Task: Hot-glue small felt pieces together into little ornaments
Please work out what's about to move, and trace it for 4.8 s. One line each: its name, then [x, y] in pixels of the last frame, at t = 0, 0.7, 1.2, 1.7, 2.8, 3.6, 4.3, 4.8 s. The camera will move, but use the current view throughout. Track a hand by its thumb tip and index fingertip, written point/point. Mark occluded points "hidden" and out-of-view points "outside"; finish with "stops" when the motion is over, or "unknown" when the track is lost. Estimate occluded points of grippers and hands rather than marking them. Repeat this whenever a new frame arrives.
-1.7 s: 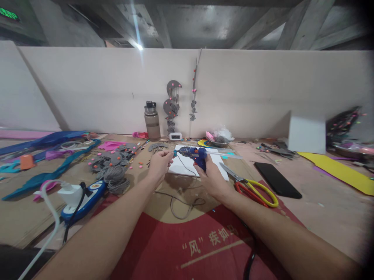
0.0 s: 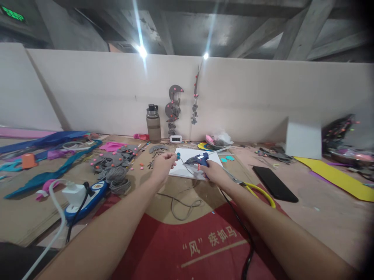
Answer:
blue hot glue gun: [199, 160] [190, 162] [190, 162] [190, 162] hidden hidden hidden hidden
small teal felt piece with grey cord: [178, 156] [182, 157] [182, 157] [181, 158] [186, 157] [188, 162] stops
left hand: [179, 155]/[177, 157] [181, 157]/[181, 159] [180, 157]/[180, 158] [180, 158]/[180, 160] [183, 157]/[184, 158] [185, 161]/[185, 164] [188, 164]/[187, 167] [189, 165]/[188, 167]
right hand: [201, 166]/[202, 169] [185, 164]/[193, 153] [191, 160]/[186, 160] [187, 162]/[188, 156] [184, 161]/[189, 153] [191, 157]/[191, 160] [191, 160]/[191, 162] [191, 160]/[191, 163]

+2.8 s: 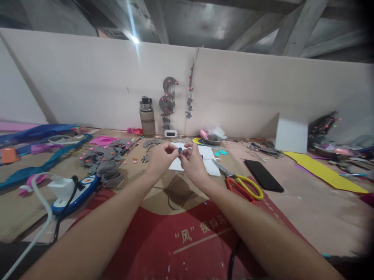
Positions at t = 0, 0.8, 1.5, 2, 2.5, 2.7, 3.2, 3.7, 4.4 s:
small teal felt piece with grey cord: [180, 150] [182, 155] [182, 157] [182, 158] [179, 157] [178, 158] [183, 158] [179, 157] [180, 156]
left hand: [177, 151]/[178, 151] [179, 154]/[179, 157] [181, 157]/[181, 160] [183, 158]/[182, 160] [178, 158]/[179, 160] [178, 157]/[178, 159] [182, 159]/[184, 159] [176, 159]/[179, 161] [178, 156]/[179, 157]
right hand: [178, 154]/[183, 147] [185, 151]/[184, 154] [185, 153]/[185, 155] [185, 154]/[184, 156] [184, 151]/[182, 156] [181, 155]/[180, 155] [185, 155]/[185, 158] [182, 155]/[180, 157] [183, 155]/[184, 159]

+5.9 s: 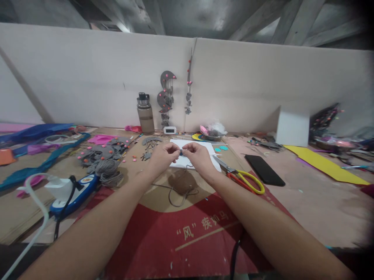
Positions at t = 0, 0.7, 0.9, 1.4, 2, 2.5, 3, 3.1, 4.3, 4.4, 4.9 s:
blue hot glue gun: hidden hidden hidden [183, 153] [191, 153] [187, 139] [184, 142] [184, 142] [188, 140] [190, 142] [184, 152]
small teal felt piece with grey cord: [181, 152] [180, 155] [171, 148] [157, 138] [160, 139] [164, 142] [164, 141] [164, 142] [162, 140] [163, 141] [177, 145]
left hand: [179, 152]/[181, 154] [180, 154]/[180, 155] [171, 147]/[171, 148] [156, 137]/[155, 138] [160, 138]/[160, 139] [163, 140]/[162, 143] [163, 139]/[162, 142] [165, 140]/[163, 142] [160, 139]/[160, 142] [161, 139]/[162, 142] [174, 145]/[175, 146]
right hand: [183, 150]/[183, 151] [183, 153]/[182, 150] [181, 154]/[178, 156] [185, 150]/[181, 153] [196, 159]/[197, 157] [186, 153]/[183, 148] [185, 154]/[183, 149] [184, 154]/[183, 149] [185, 152]/[188, 146] [187, 152]/[189, 149] [191, 152]/[193, 147]

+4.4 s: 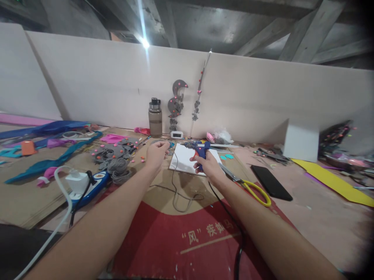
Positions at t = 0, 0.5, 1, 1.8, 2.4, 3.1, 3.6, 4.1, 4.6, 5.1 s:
blue hot glue gun: [199, 148] [193, 157] stops
small teal felt piece with grey cord: [172, 145] [186, 150] [186, 149] [189, 153] [191, 154] [192, 157] [189, 154] [194, 156] [190, 158] [189, 156]
left hand: [170, 143]/[170, 145] [183, 150]/[184, 151] [183, 149]/[184, 150] [186, 150]/[186, 153] [190, 152]/[190, 154] [190, 157]/[193, 158] [188, 153]/[189, 154] [192, 154]/[193, 155] [188, 159]/[189, 162] [186, 155]/[188, 156]

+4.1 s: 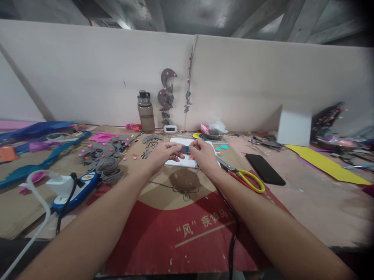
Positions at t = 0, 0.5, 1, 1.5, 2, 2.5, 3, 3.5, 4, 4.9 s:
blue hot glue gun: [190, 155] [190, 155] [190, 155] [190, 155] [190, 155] [191, 153] [198, 133] [186, 135] [185, 135] [184, 138]
small teal felt piece with grey cord: [186, 149] [183, 151] [181, 150] [168, 139] [178, 142] [147, 128] [161, 131] [162, 132] [164, 134] [166, 135]
left hand: [183, 147]/[185, 149] [180, 153]/[181, 155] [178, 149]/[180, 150] [167, 138]/[167, 140] [176, 142]/[177, 143] [147, 127]/[146, 132] [160, 132]/[159, 132] [162, 133]/[160, 136] [164, 134]/[163, 137] [165, 136]/[164, 139]
right hand: [192, 148]/[190, 150] [187, 152]/[184, 151] [186, 149]/[186, 153] [173, 162]/[171, 165] [191, 142]/[188, 144] [193, 159]/[199, 158] [196, 149]/[196, 141] [187, 147]/[187, 140] stops

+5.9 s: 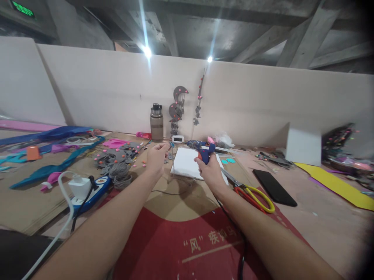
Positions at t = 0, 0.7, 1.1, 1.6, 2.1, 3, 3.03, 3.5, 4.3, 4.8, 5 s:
blue hot glue gun: [198, 156] [201, 165] stops
small teal felt piece with grey cord: [172, 145] [187, 152] [190, 157] [192, 160] [194, 160] [191, 163] [191, 163] [190, 160] [192, 160] stops
left hand: [171, 145]/[170, 147] [184, 153]/[185, 154] [187, 156]/[188, 157] [189, 158]/[191, 159] [192, 159]/[194, 161] [188, 163]/[189, 165] [188, 162]/[189, 165] [189, 158]/[189, 160] [192, 158]/[191, 159] [191, 154]/[193, 157] [193, 159]/[194, 159]

